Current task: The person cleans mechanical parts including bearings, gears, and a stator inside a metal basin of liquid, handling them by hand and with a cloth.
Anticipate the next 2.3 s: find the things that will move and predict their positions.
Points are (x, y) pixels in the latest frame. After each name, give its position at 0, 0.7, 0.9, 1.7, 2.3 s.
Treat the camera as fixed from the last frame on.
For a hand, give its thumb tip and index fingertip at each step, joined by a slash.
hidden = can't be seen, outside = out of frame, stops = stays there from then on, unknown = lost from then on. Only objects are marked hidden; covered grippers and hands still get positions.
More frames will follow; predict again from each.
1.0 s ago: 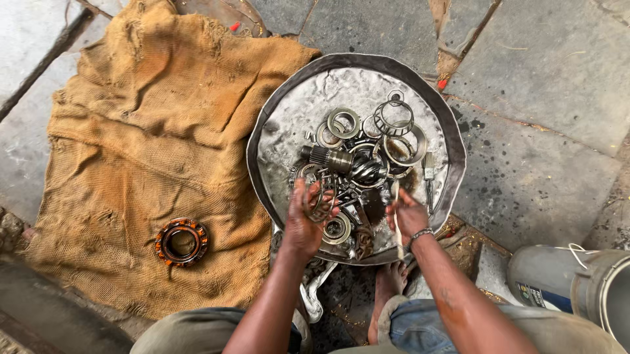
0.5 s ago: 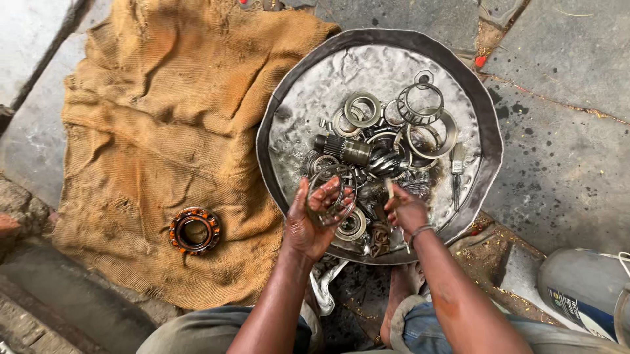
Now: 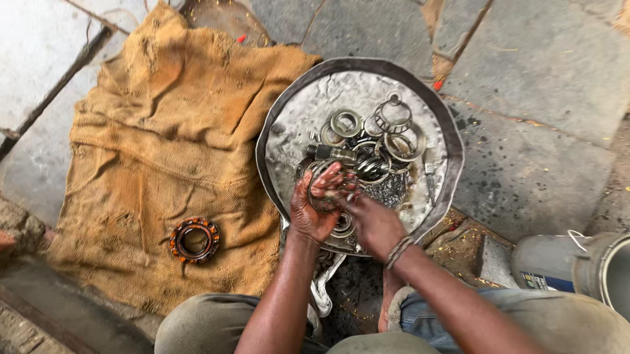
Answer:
thin white cleaning brush: (352, 211) (348, 217) (359, 207) (352, 224) (346, 238)
right hand: (352, 217)/(333, 196) (355, 229)/(340, 204) (369, 212)/(352, 195) (366, 216)/(356, 208) (334, 226)/(328, 201)

